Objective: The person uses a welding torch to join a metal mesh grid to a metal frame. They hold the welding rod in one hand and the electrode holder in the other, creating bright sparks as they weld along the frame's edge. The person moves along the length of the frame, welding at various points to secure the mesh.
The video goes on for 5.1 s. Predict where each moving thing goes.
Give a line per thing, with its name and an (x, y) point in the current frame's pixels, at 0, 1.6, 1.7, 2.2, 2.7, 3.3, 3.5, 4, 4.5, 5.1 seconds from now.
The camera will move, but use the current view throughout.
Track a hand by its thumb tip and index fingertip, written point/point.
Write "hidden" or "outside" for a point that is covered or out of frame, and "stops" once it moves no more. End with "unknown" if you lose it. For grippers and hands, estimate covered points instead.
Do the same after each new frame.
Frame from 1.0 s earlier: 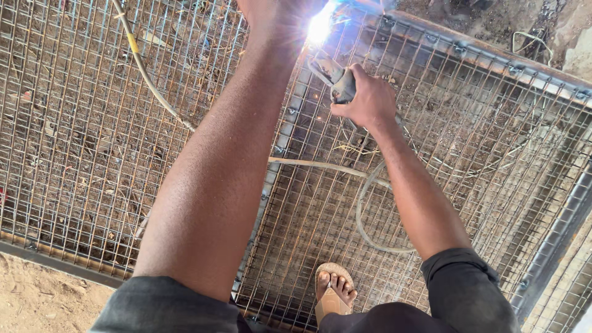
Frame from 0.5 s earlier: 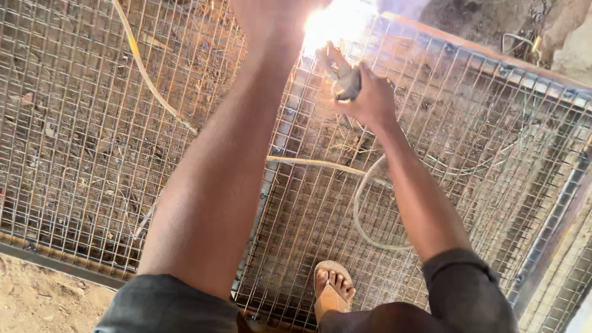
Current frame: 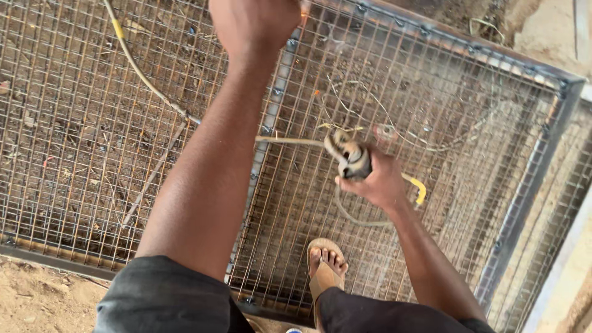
welding electrode holder: (350, 155) (379, 282) (380, 282) (389, 278) (393, 284) outside outside outside outside outside
wooden-handled hammer: hidden hidden hidden (293, 213) (314, 216) outside outside outside outside outside
right hand: (338, 179)/(353, 149) (370, 303)/(392, 275) (369, 305)/(391, 278) (377, 296)/(398, 275) (381, 305)/(403, 272) outside outside outside outside outside

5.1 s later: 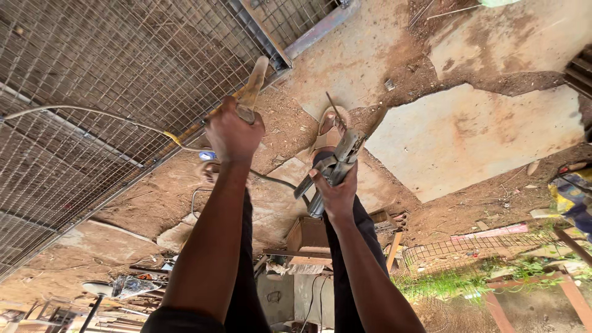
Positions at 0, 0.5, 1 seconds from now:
welding electrode holder: (334, 171) (328, 121) (312, 137)
left hand: (252, 114)/(237, 108) (248, 110)/(231, 96) (245, 91)/(241, 104)
right hand: (313, 171)/(335, 155) (306, 122)/(331, 108) (291, 136)/(312, 122)

